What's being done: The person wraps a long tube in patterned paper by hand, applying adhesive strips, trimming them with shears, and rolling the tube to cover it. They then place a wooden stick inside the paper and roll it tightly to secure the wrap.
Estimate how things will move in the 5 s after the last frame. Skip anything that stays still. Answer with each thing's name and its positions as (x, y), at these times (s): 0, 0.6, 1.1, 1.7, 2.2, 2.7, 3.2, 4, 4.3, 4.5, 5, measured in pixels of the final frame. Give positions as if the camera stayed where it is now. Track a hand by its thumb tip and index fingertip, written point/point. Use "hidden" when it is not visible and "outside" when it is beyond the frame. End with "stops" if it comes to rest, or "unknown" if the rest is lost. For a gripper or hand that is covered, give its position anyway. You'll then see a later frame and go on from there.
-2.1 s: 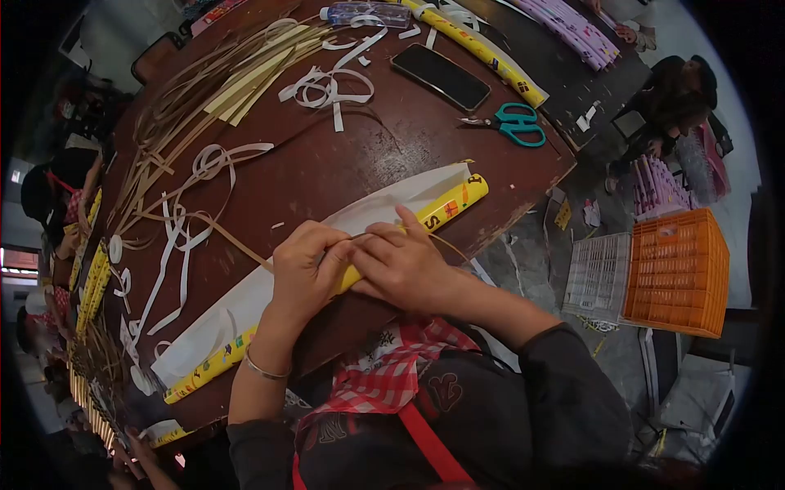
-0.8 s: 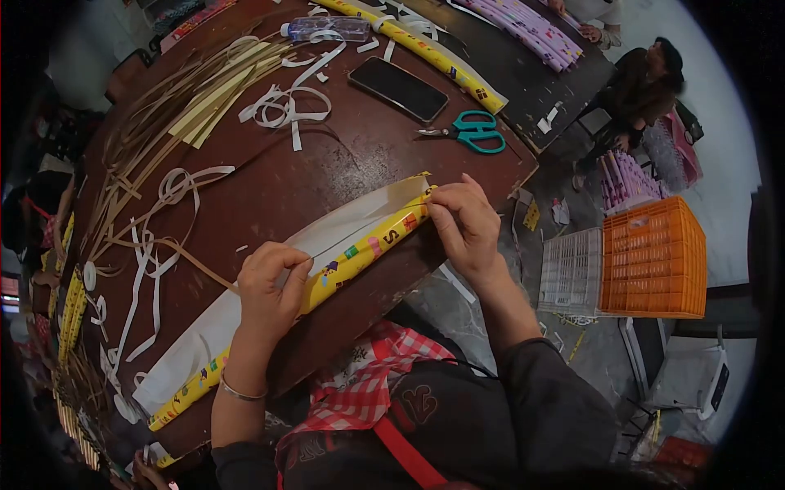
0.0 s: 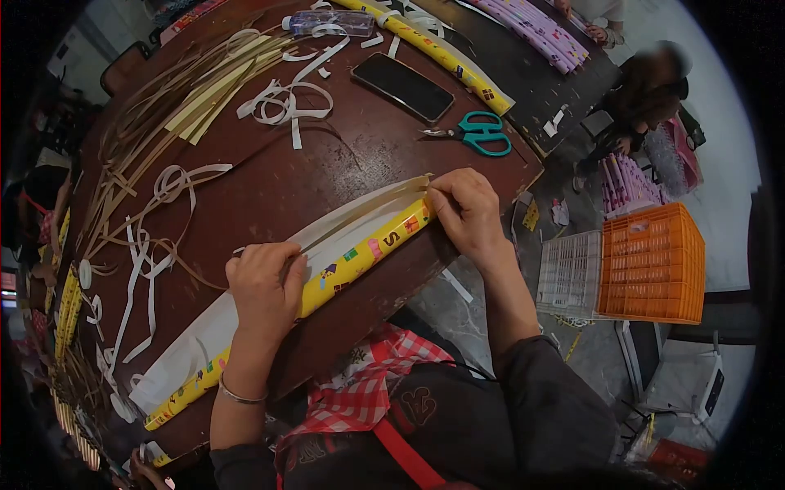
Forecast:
brown adhesive strip: (245, 287) (247, 281) (249, 274) stops
right hand: (433, 194)/(435, 188) (425, 184)/(423, 178) (419, 164)/(420, 165) (415, 162)/(419, 162) (417, 158)/(421, 157) stops

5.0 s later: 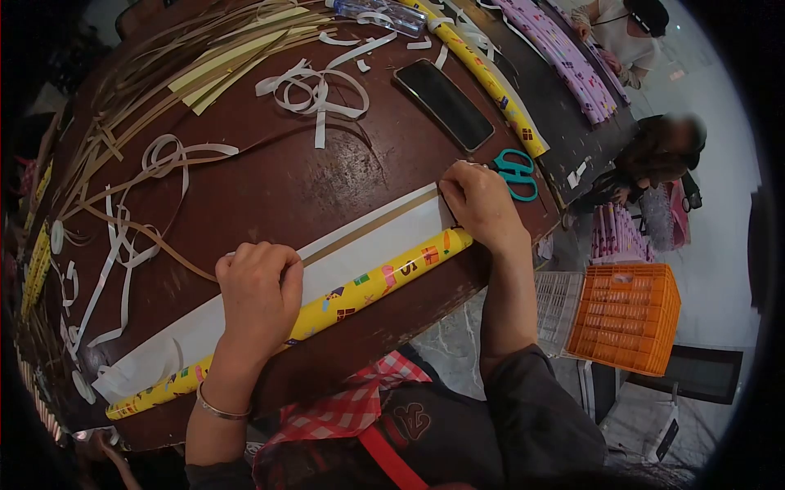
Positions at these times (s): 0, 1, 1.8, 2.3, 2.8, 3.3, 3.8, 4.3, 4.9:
tube in yellow patterned paper: (316, 314) (316, 314) (316, 313) (316, 315) (298, 321) (286, 329) (278, 334) (270, 336) (271, 335)
brown adhesive strip: (245, 283) (249, 278) (250, 274) (250, 272) (242, 272) (238, 267) (239, 283) stops
right hand: (447, 185)/(450, 184) (426, 227)/(436, 226) (390, 258)/(402, 233) (405, 248)/(416, 221) (410, 243)/(416, 219) (413, 242)/(417, 217) (414, 240)/(417, 217) stops

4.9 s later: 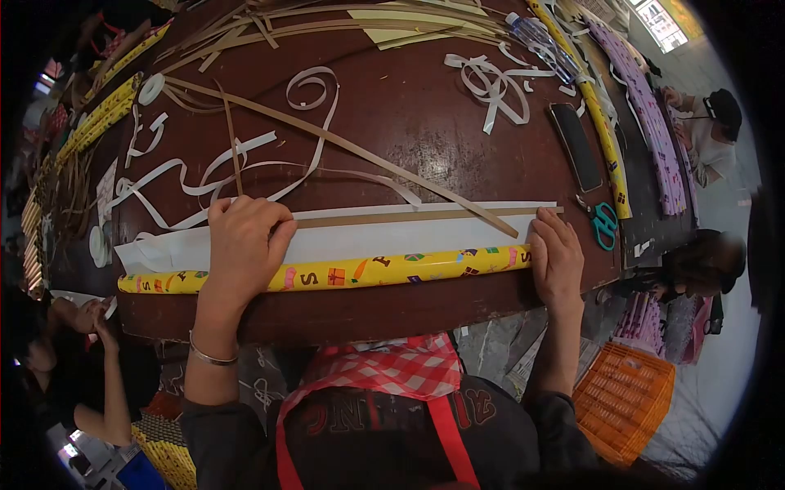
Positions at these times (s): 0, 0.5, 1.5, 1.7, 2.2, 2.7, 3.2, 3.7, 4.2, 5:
tube in yellow patterned paper: (368, 271) (368, 270) (384, 268) (382, 267) (371, 268) (357, 269) (343, 276) (371, 277) stops
brown adhesive strip: (331, 222) (335, 221) (366, 220) (360, 219) stops
long tan strip: (342, 143) (342, 143) (342, 143) (342, 143) (332, 144) (201, 55) hidden hidden hidden hidden
white backing strip: (159, 169) (159, 169) (159, 169) (159, 169) (159, 169) (159, 169) (159, 169) (159, 169) (159, 169) (175, 190)
left hand: (287, 225)/(282, 222) (289, 225)/(282, 222) (287, 224)/(281, 223) (276, 218)/(270, 214) (331, 153)/(341, 146) (194, 48)/(158, 54) (320, 304)/(325, 276) (352, 297)/(360, 273) (340, 263)/(333, 240) (126, 186)/(121, 182)
right hand: (534, 237)/(536, 222) (533, 237)/(536, 223) (410, 282)/(426, 242) (409, 285)/(424, 238) (411, 282)/(425, 240) (411, 284)/(425, 242) (453, 284)/(469, 254) (427, 292)/(437, 255) (413, 287)/(426, 253) unknown

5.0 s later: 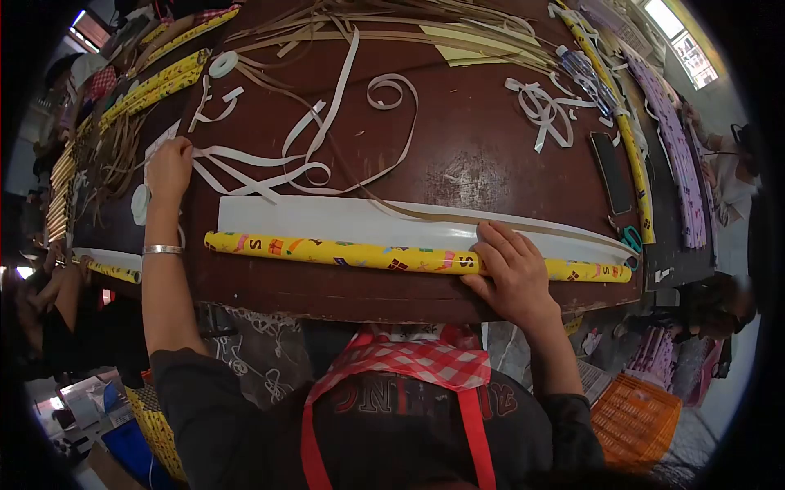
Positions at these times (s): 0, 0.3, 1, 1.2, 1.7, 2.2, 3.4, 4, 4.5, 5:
white backing strip: (245, 158) (302, 96) stops
left hand: (188, 148)/(183, 143) (282, 191)/(289, 150) (391, 210)/(392, 188) (394, 220)/(391, 209) (347, 210)/(346, 207) (315, 205)/(308, 206) (302, 204)/(294, 205) (298, 205)/(295, 202) (447, 294)/(457, 241) (350, 276)/(350, 238)

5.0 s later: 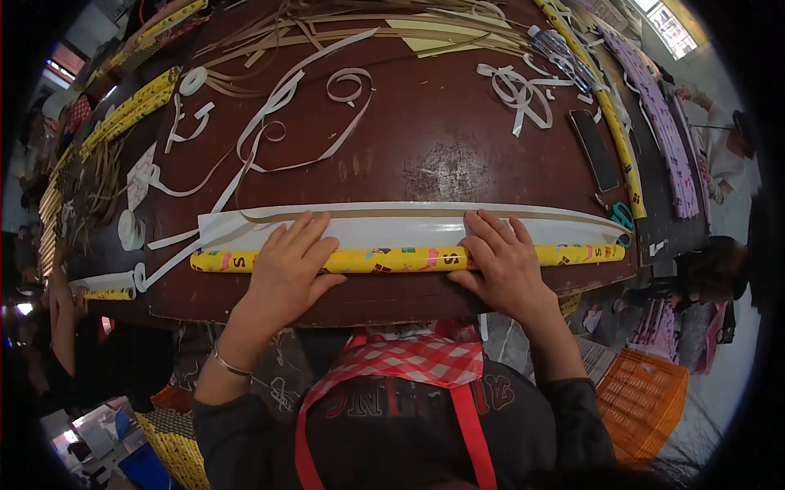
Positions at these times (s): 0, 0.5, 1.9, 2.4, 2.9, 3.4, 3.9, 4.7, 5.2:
tube in yellow patterned paper: (411, 258) (450, 259) (446, 262) (446, 262) (440, 263) stops
brown adhesive strip: (407, 213) (407, 213) (456, 216) (450, 216) (443, 217) (433, 218) (437, 219) (428, 219) (429, 219)
left hand: (334, 280)/(330, 243) (356, 280)/(354, 247) (303, 227)/(304, 207) (274, 213)/(276, 193) (227, 156)/(228, 149) (222, 125)/(218, 120) (299, 228)/(288, 221) (247, 219)/(235, 219) (246, 225)/(234, 226)
right hand: (452, 275)/(470, 246) (463, 279)/(481, 250) (382, 277)/(393, 246) (361, 278)/(364, 247) stops

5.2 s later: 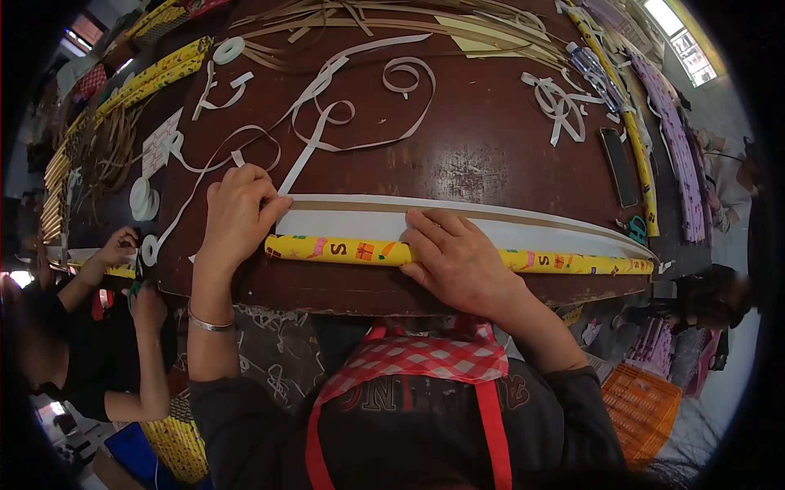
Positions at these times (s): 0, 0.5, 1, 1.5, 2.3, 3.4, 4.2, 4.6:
tube in yellow patterned paper: (485, 258) (483, 259) (482, 259) (482, 259) (485, 259) (467, 264) (429, 250) (426, 240)
white backing strip: (304, 97) (302, 96) (272, 91) stops
left hand: (284, 203)/(269, 203) (256, 205)/(255, 198) (240, 169)/(241, 155) (279, 220)/(289, 202) (293, 266)/(269, 217) (373, 282)/(382, 251) (366, 266)/(365, 230) (356, 250)/(367, 219)
right hand: (408, 270)/(414, 238) (408, 270)/(413, 236) (408, 269)/(413, 236) (409, 269)/(410, 235) (408, 270)/(410, 238) (482, 282)/(490, 256) (477, 267)/(482, 239) (481, 260)/(485, 225)

